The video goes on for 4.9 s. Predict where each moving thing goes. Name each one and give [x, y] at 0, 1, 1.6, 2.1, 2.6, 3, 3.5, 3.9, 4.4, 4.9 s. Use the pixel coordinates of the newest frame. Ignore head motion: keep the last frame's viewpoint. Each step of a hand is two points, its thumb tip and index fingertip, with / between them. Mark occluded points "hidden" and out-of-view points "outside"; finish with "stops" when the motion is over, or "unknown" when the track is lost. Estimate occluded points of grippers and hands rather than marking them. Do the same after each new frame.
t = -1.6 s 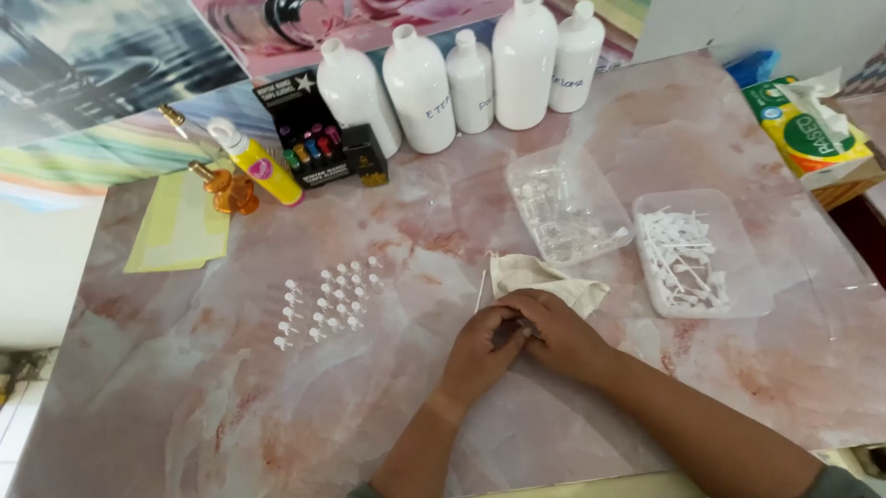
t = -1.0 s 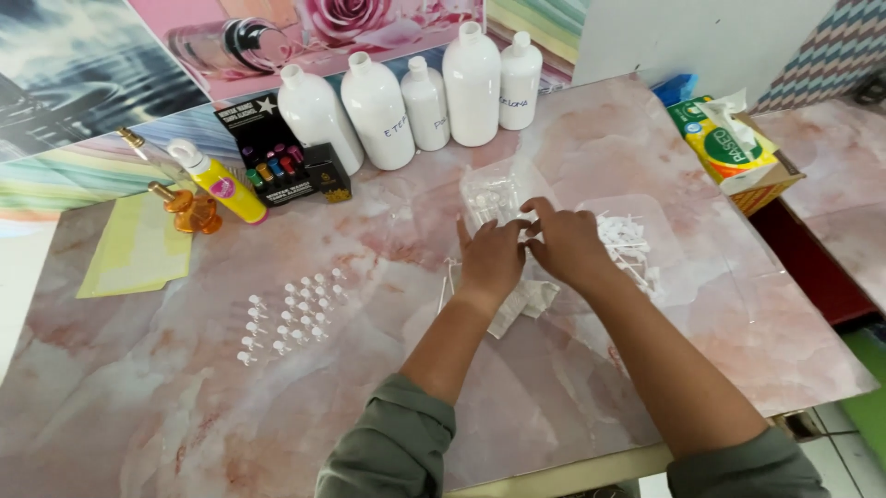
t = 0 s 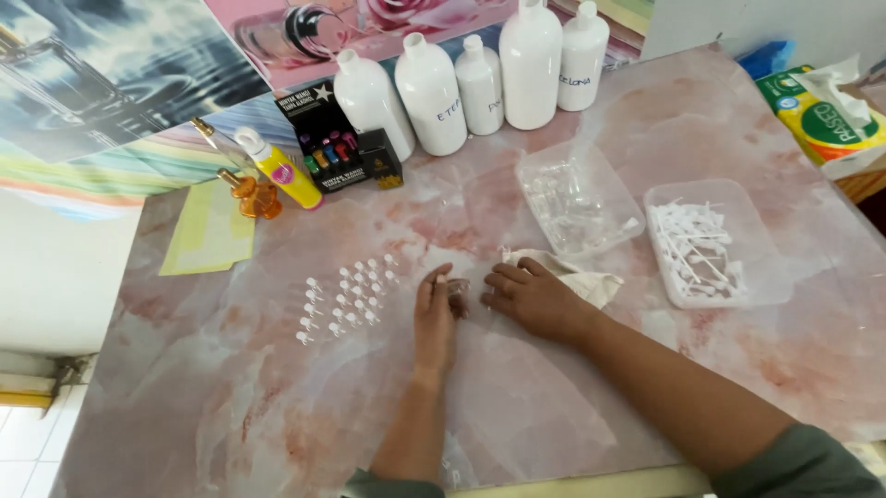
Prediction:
small clear glass vial: [455, 286] [493, 297] stops
white cotton swab: hidden [526, 273] [527, 285] [511, 290] stops
left hand: [440, 279]/[449, 267] [511, 305]/[502, 288] [513, 308]/[509, 294] [512, 309]/[506, 289] stops
right hand: [502, 300]/[492, 298] [544, 268]/[549, 248] [549, 284]/[554, 271] [533, 286]/[535, 281] [531, 283]/[537, 277] [520, 299]/[522, 288] [531, 287]/[538, 282] [524, 298]/[529, 291] [530, 285]/[532, 286] [525, 285]/[524, 282]

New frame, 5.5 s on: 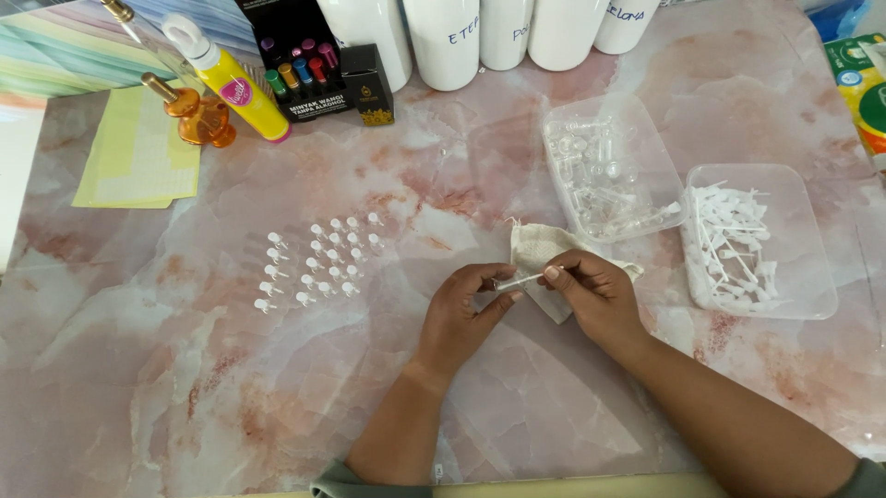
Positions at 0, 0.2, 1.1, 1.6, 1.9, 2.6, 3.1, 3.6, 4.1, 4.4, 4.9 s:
white cotton swab: [526, 278] [527, 279] [525, 277] [521, 276] [523, 281] [528, 275] [532, 282] [536, 277] [535, 275] [533, 279] [542, 270]
left hand: [519, 294]/[513, 268] [516, 292]/[511, 267] [503, 279]/[509, 263] [505, 280]/[511, 266] [511, 281]/[513, 262] [521, 293]/[510, 271] [525, 301]/[517, 272] [524, 297]/[513, 274] stops
right hand: [550, 267]/[542, 279] [544, 278]/[542, 272] [541, 271]/[533, 274] [540, 277]/[533, 268] [541, 275]/[536, 277] [546, 267]/[539, 265] [551, 259]/[544, 269] [556, 252]/[549, 267] [557, 252]/[549, 265] [553, 266]/[544, 272] [561, 249]/[552, 261]

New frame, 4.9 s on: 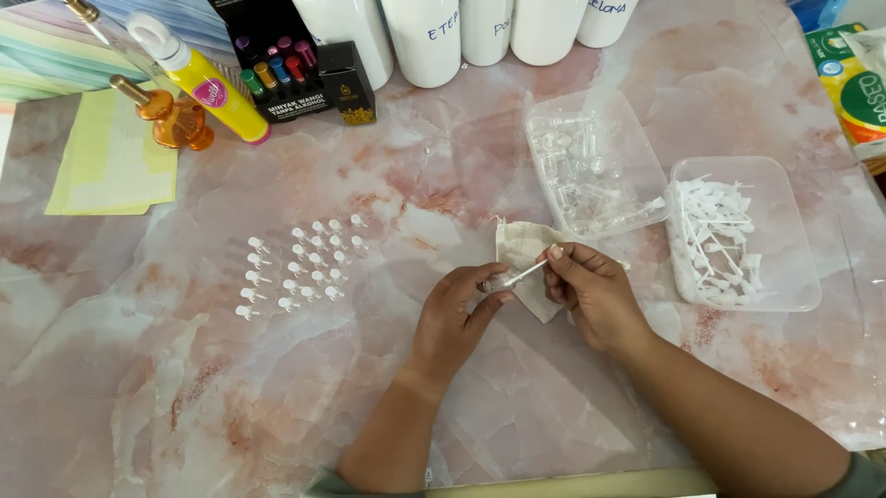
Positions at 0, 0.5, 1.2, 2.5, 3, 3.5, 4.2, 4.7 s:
white cotton swab: [530, 268] [520, 278] [518, 274] [518, 283] [506, 273] [512, 276] [531, 266] [527, 278]
left hand: [509, 291]/[506, 261] [496, 288]/[496, 284] [515, 296]/[495, 274] [508, 293]/[490, 250] [503, 286]/[479, 252] [506, 292]/[484, 255] [510, 290]/[505, 264] [505, 290]/[510, 266]
right hand: [549, 247]/[540, 259] [540, 258]/[535, 266] [540, 258]/[528, 271] [528, 274]/[525, 273] [531, 273]/[524, 265] [531, 269]/[525, 268] [557, 244]/[543, 258] [548, 252]/[534, 269]

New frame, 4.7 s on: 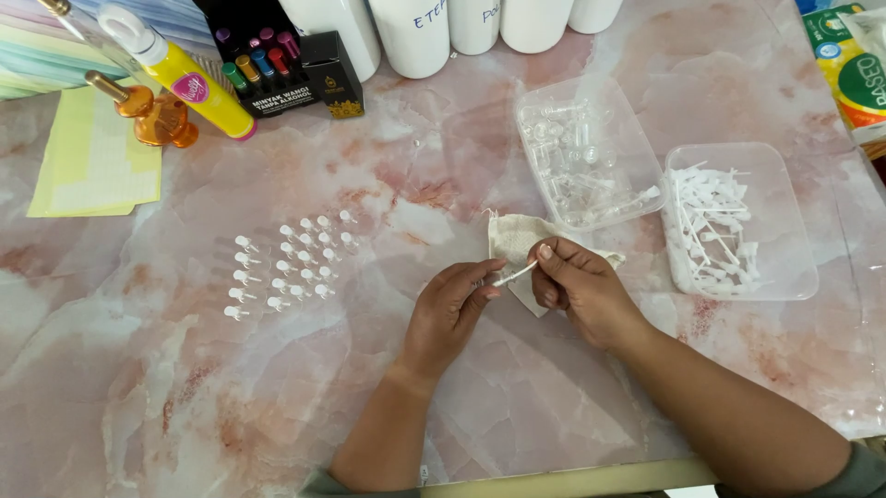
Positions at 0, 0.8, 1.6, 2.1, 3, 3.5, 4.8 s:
white cotton swab: [519, 273] [524, 275] [508, 287] [511, 269] [521, 289] [514, 278] [507, 273]
left hand: [496, 286]/[502, 261] [504, 289]/[506, 264] [473, 271]/[488, 279] [480, 271]/[487, 264] [498, 281]/[505, 267] [500, 285]/[495, 263] [504, 289]/[486, 259]
right hand: [541, 246]/[527, 263] [548, 242]/[527, 264] [527, 262]/[508, 281] [529, 250]/[514, 263] [538, 275]/[524, 279] [534, 268]/[523, 273] [529, 260]/[522, 280]

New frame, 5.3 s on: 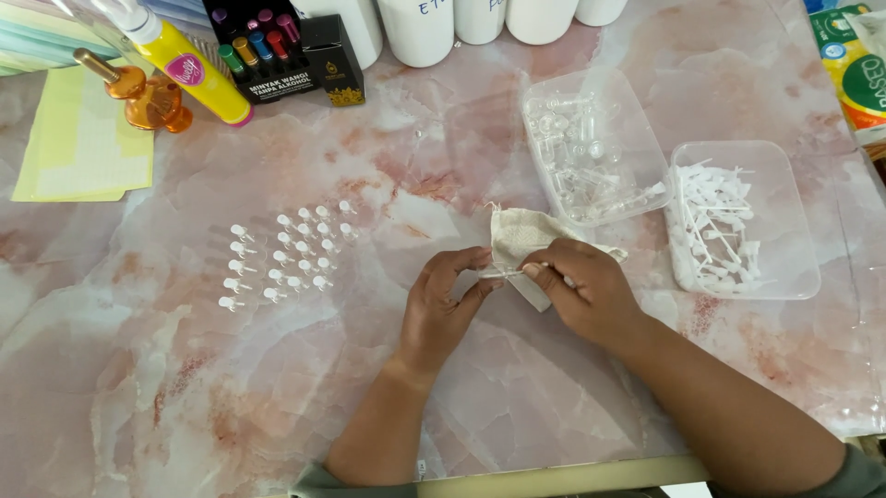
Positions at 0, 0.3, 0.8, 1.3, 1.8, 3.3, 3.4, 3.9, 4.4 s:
left hand: [499, 280]/[485, 250] [494, 276]/[475, 246] [497, 277]/[481, 247] [504, 284]/[493, 254] [498, 278]/[492, 250] [504, 285]/[504, 256] [505, 285]/[503, 254] [483, 270]/[489, 241] [497, 280]/[497, 251]
right hand: [529, 265]/[522, 269] [527, 269]/[515, 260] [525, 277]/[513, 270] [538, 257]/[530, 245] [538, 255]/[531, 262] [533, 249]/[528, 249] [532, 247]/[527, 249] [527, 246]/[520, 250] [535, 248]/[528, 246]

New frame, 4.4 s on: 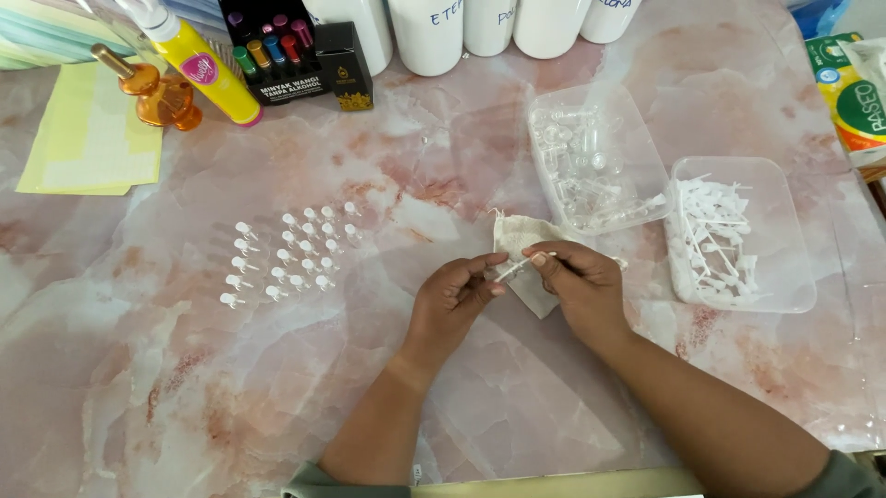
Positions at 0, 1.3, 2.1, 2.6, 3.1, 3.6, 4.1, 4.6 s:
white cotton swab: [516, 267] [512, 278] [513, 276] [521, 272] [530, 264] [539, 257] stops
right hand: [537, 255]/[529, 252] [534, 270]/[528, 270] [534, 264]/[527, 265] [533, 269]/[528, 266] [548, 237]/[536, 256] [573, 245]/[557, 244] [558, 245]/[546, 255] [568, 243]/[555, 251]

